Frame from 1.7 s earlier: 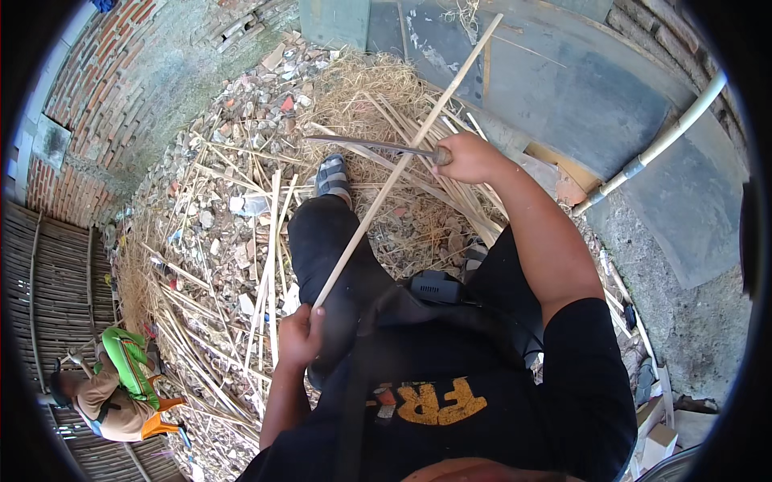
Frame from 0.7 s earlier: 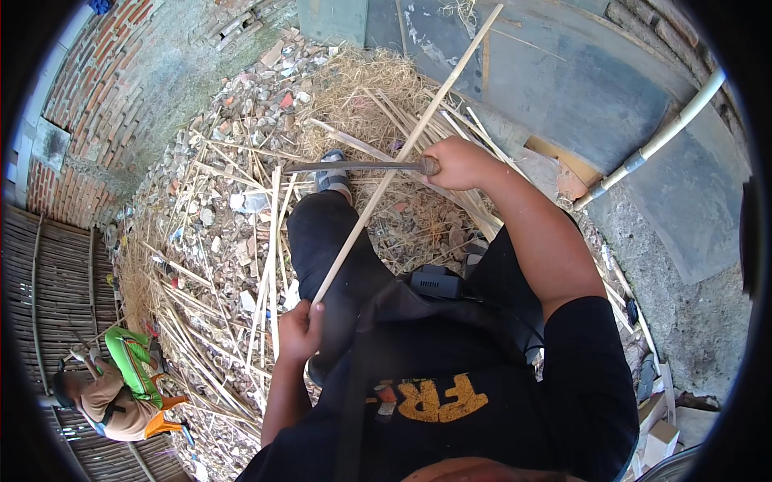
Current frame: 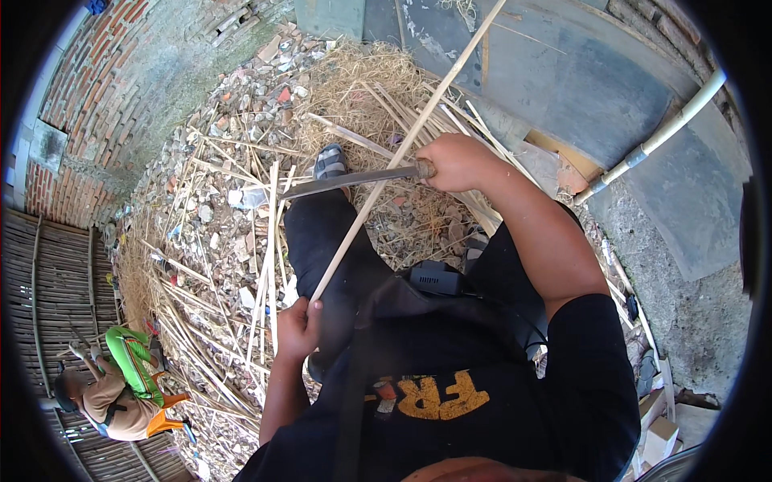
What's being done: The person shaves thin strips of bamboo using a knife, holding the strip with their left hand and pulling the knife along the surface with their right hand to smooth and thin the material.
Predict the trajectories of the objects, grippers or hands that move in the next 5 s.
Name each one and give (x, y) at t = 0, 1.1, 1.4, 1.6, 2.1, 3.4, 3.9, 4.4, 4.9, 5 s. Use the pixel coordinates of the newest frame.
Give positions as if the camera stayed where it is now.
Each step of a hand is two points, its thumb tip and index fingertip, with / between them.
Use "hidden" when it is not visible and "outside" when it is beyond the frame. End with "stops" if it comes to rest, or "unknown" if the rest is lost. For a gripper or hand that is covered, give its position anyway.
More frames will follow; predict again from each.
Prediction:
long knife with wooden handle: (359, 177) (358, 176) (368, 147) (371, 140) (371, 138) (370, 138) (362, 164) (361, 158) (359, 167) (365, 150)
right hand: (428, 181)/(431, 168) (426, 187)/(428, 173) (428, 172)/(436, 164) (432, 169)/(442, 158) (432, 164)/(438, 155) (431, 166)/(438, 155) (429, 175)/(428, 161) (427, 175)/(428, 161) (431, 175)/(427, 164) (433, 166)/(434, 155)

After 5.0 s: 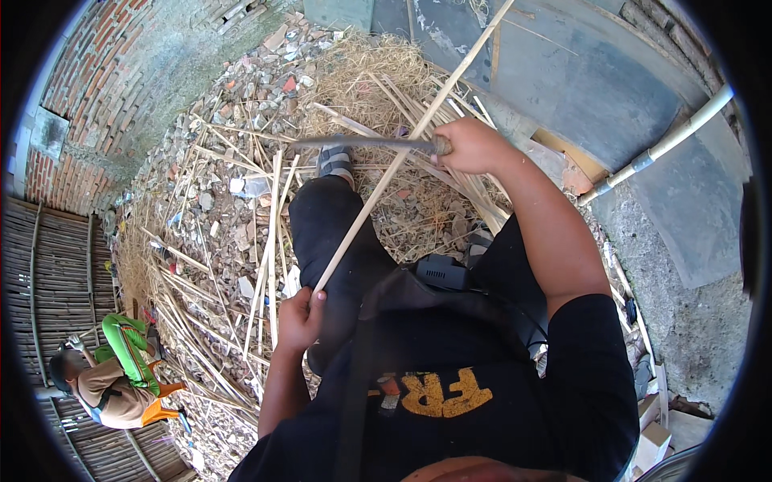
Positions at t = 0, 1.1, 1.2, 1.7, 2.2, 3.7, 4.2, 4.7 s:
long knife with wooden handle: (372, 142) (369, 145) (367, 147) (359, 159) (368, 138) (374, 126) (373, 129) (353, 193)
right hand: (440, 161)/(441, 150) (441, 168)/(441, 162) (441, 166)/(440, 160) (427, 173)/(433, 164) (433, 162)/(439, 155) (437, 161)/(442, 153) (435, 161)/(443, 152) (424, 194)/(428, 180)

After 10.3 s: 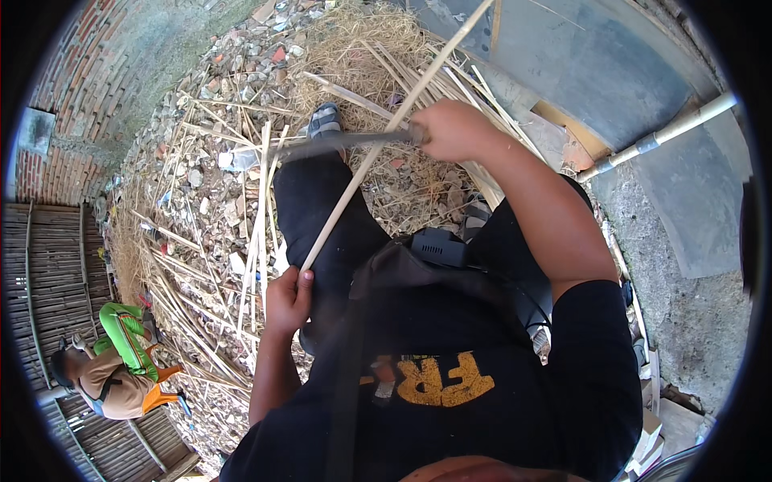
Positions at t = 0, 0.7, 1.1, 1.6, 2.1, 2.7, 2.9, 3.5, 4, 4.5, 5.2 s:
long thin bamboo strip: (391, 127) (390, 119) (397, 123) (390, 120) (400, 88) (408, 105) (430, 132) (400, 111) (397, 109) (399, 121) (400, 136)
long knife with wooden handle: (351, 140) (398, 95) (351, 167) (350, 150) (371, 97) (363, 110) (369, 103) (374, 84) (367, 109) (383, 109) (366, 130)
left hand: (309, 269)/(299, 290) (314, 266)/(302, 286) (309, 267)/(301, 288) (305, 268)/(301, 289) (305, 265)/(305, 285) (303, 296)/(296, 290) (303, 291)/(297, 278) (299, 285)/(301, 289) (309, 280)/(305, 286) stops
right hand: (428, 145)/(433, 132) (443, 127)/(439, 114) (428, 152)/(430, 138) (430, 147)/(434, 135) (439, 124)/(449, 115) (438, 134)/(442, 115) (440, 127)/(446, 107) (447, 117)/(454, 100) (441, 123)/(453, 110) (449, 134)/(456, 124) (442, 138)/(443, 131)

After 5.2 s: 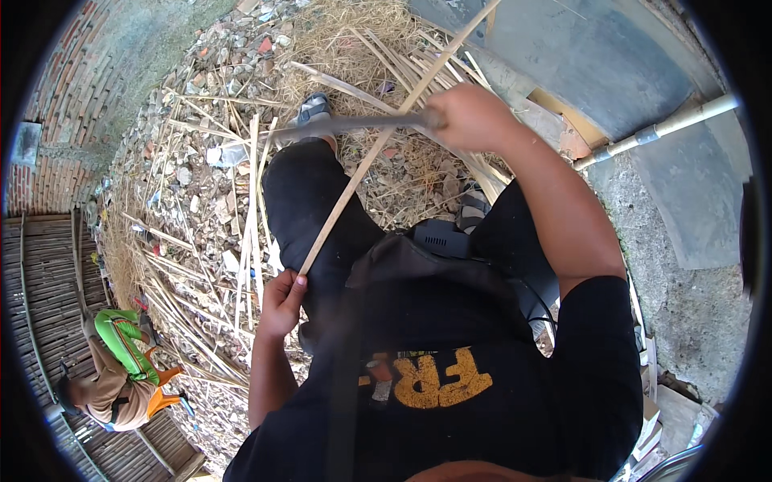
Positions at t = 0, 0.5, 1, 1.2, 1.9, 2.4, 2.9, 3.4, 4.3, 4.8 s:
long thin bamboo strip: (391, 128) (392, 124) (390, 124) (378, 117) (371, 117) (380, 115) (372, 115) (372, 112) (386, 110) (390, 106)
long knife with wooden handle: (356, 123) (353, 134) (347, 149) (410, 78) (357, 112) (375, 86) (368, 102) (363, 93) (364, 120) (394, 99)
right hand: (436, 130)/(436, 122) (427, 137)/(436, 129) (428, 140)/(428, 129) (431, 115)/(438, 103) (431, 131)/(437, 112) (441, 116)/(448, 105) (437, 126)/(444, 115) (436, 122)/(438, 113) (435, 134)/(431, 128) (440, 127)/(442, 119)

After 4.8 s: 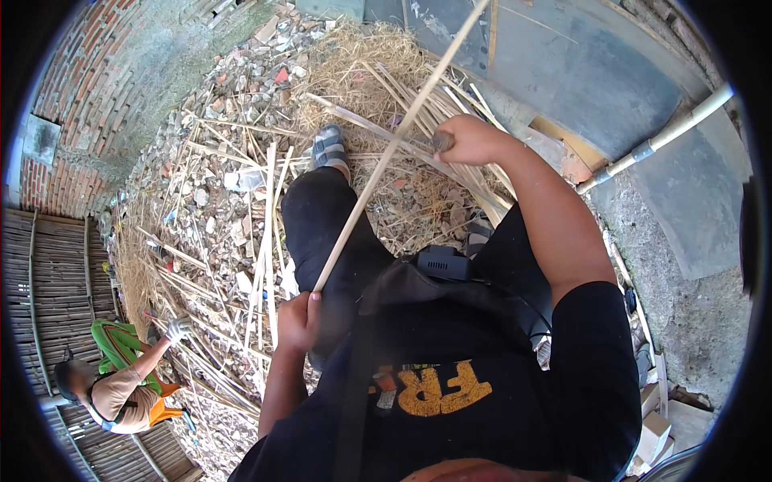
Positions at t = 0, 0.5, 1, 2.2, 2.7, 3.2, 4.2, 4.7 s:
long knife with wooden handle: (401, 133) (405, 126) (365, 159) (410, 116) (363, 165) (358, 169) (363, 139) (377, 118)

